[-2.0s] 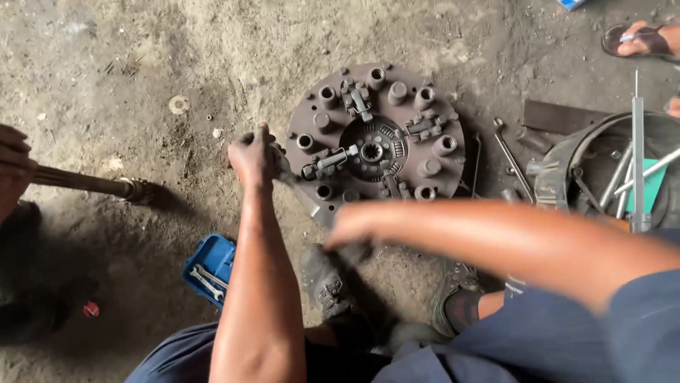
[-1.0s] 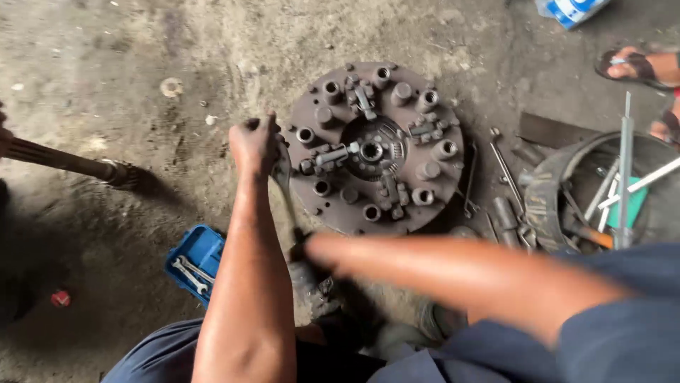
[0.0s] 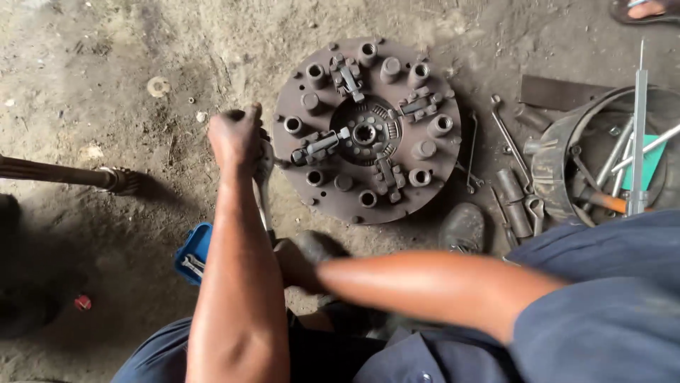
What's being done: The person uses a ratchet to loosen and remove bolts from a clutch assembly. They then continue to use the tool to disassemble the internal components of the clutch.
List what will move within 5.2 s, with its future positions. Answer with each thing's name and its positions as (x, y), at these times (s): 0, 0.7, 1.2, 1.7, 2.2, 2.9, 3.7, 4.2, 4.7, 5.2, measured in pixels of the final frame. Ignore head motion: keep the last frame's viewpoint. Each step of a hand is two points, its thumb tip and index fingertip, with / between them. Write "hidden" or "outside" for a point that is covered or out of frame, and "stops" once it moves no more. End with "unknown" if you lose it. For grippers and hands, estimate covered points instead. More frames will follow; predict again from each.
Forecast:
ratchet wrench with grey handle: (265, 218) (322, 142) (284, 211) (311, 118) (269, 216) (325, 139) (322, 129) (309, 181) (308, 169) (321, 148)
left hand: (256, 108)/(252, 127) (257, 114)/(265, 125) (257, 105)/(258, 123) (248, 113)/(260, 124) (268, 119)/(264, 132) (257, 114)/(263, 136) (266, 113)/(269, 130) (254, 111)/(260, 123) (256, 115)/(262, 130) (259, 116)/(265, 133)
right hand: (279, 261)/(280, 256) (353, 155)/(352, 136) (291, 250)/(300, 253) (353, 123)/(352, 112) (288, 266)/(296, 264) (357, 142)/(348, 130) (351, 147)/(353, 131) (325, 215)/(328, 207) (335, 200)/(345, 185) (353, 169)/(360, 155)

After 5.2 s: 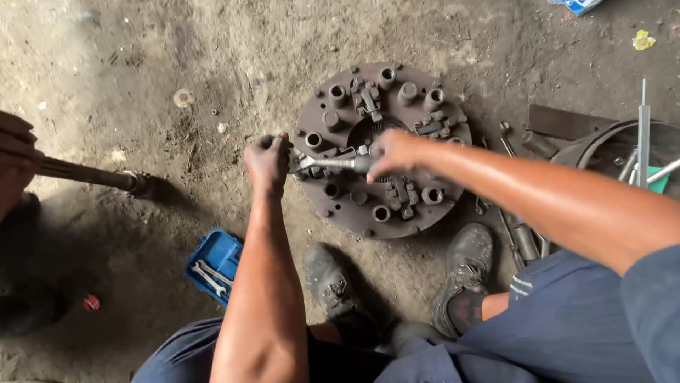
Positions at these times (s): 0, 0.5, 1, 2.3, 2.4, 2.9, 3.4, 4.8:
ratchet wrench with grey handle: (340, 164) (311, 220) (339, 149) (343, 164) (335, 186) (328, 187) (338, 161) (336, 190)
right hand: (371, 186)/(377, 173) (329, 251)/(334, 246) (375, 156)/(374, 140) (367, 186)/(380, 176) (347, 215)/(361, 213) (352, 224)/(364, 212) (369, 178)/(374, 167) (356, 221)/(362, 212)

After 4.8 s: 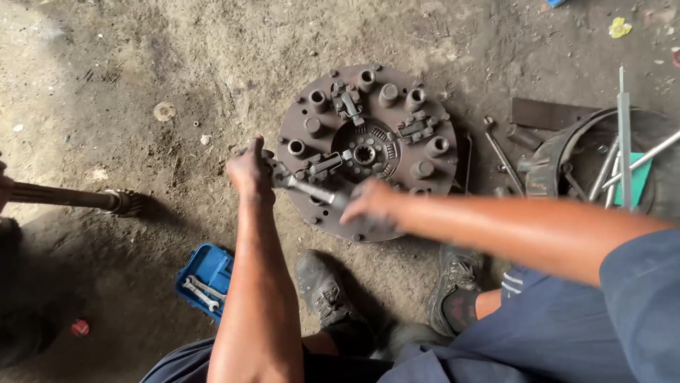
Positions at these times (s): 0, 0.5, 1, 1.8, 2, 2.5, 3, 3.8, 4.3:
ratchet wrench with grey handle: (321, 194) (268, 227) (365, 113) (449, 102) (448, 100) (473, 123) (427, 118) (460, 126) (447, 117)
left hand: (260, 140)/(264, 150) (281, 137)/(280, 155) (370, 74)/(371, 81) (453, 157)/(442, 153) (466, 177)/(456, 174) (514, 150)/(497, 140) (400, 165)/(401, 155) (476, 172)/(454, 163) (427, 155)/(425, 148)
right hand: (342, 224)/(348, 214) (263, 262)/(265, 268) (366, 130)/(369, 110) (446, 107)/(455, 85) (447, 101)/(450, 75) (430, 79)/(443, 63) (438, 74)/(455, 66) (441, 71)/(450, 73) (457, 55)/(459, 63)

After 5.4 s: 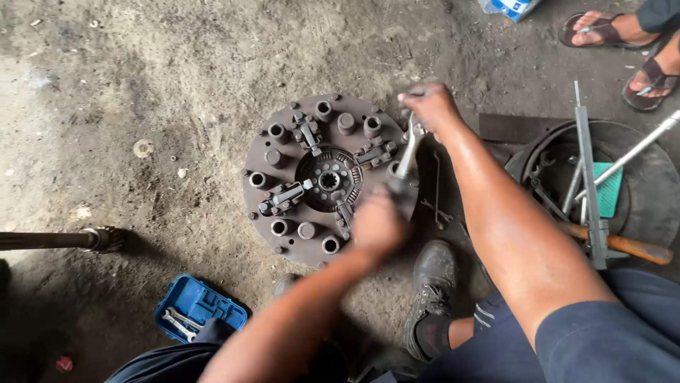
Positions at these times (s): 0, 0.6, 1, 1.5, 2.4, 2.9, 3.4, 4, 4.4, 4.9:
ratchet wrench with grey handle: (407, 157) (366, 95) (419, 159) (391, 149) (426, 142) (382, 125) (385, 120) (397, 156) (372, 121) (382, 117)
left hand: (405, 215)/(388, 195) (317, 83)/(315, 64) (434, 215)/(413, 202) (359, 186)/(363, 178) (451, 188)/(433, 181) (340, 144)/(331, 146) (342, 146)/(341, 143) (377, 203)/(375, 199) (328, 129)/(321, 129) (339, 151)/(338, 147)
right hand: (398, 98)/(400, 101) (417, 86)/(415, 99) (401, 95)/(408, 97) (407, 87)/(410, 95) (394, 84)/(396, 83) (412, 82)/(413, 89) (419, 78)/(421, 81) (404, 94)/(404, 98) (427, 91)/(420, 104) (417, 68)/(408, 74)

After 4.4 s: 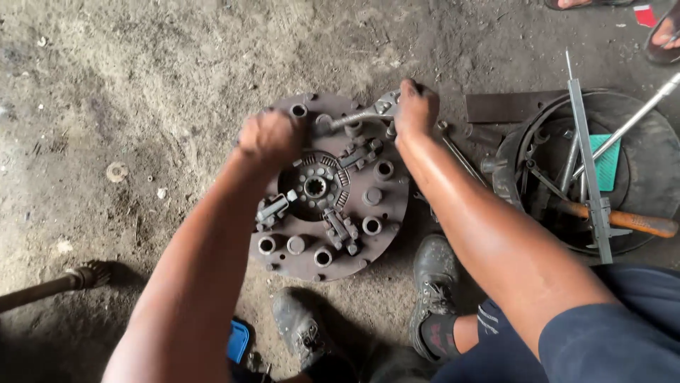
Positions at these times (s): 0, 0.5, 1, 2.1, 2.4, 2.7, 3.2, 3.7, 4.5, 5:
ratchet wrench with grey handle: (351, 119) (359, 115) (316, 200) (350, 233) (364, 215) (366, 229) (356, 216) (344, 200) (302, 214) (395, 227)
left hand: (303, 134)/(296, 135) (317, 158)/(315, 152) (339, 211)/(335, 197) (359, 235)/(357, 227) (363, 242)/(355, 234) (356, 240)/(353, 229) (356, 236)/(351, 226) (362, 243)/(358, 232) (362, 246)/(359, 233) (369, 242)/(366, 232)
right hand: (406, 79)/(400, 93) (391, 58)/(382, 65) (338, 233)/(321, 199) (354, 237)/(343, 228) (376, 223)/(375, 211) (389, 252)/(388, 236) (380, 233)/(383, 215) (349, 203)/(333, 196) (309, 224)/(306, 221) (407, 257)/(418, 232)

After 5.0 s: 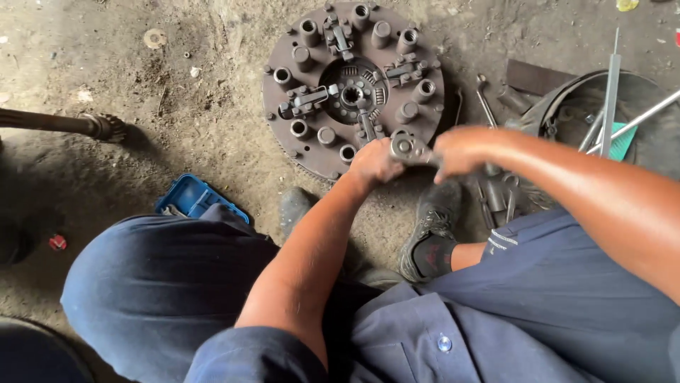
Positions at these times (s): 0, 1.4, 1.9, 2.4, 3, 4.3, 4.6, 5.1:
ratchet wrench with grey handle: (430, 156) (426, 160) (363, 138) (431, 178) (409, 130) (439, 176) (389, 148) (444, 150)
right hand: (439, 178)/(453, 162) (431, 179)/(447, 165) (386, 132)/(382, 135) (430, 199)/(455, 190) (419, 128)/(423, 122) (453, 201)/(466, 183) (367, 123)/(362, 124) (453, 174)/(472, 146)

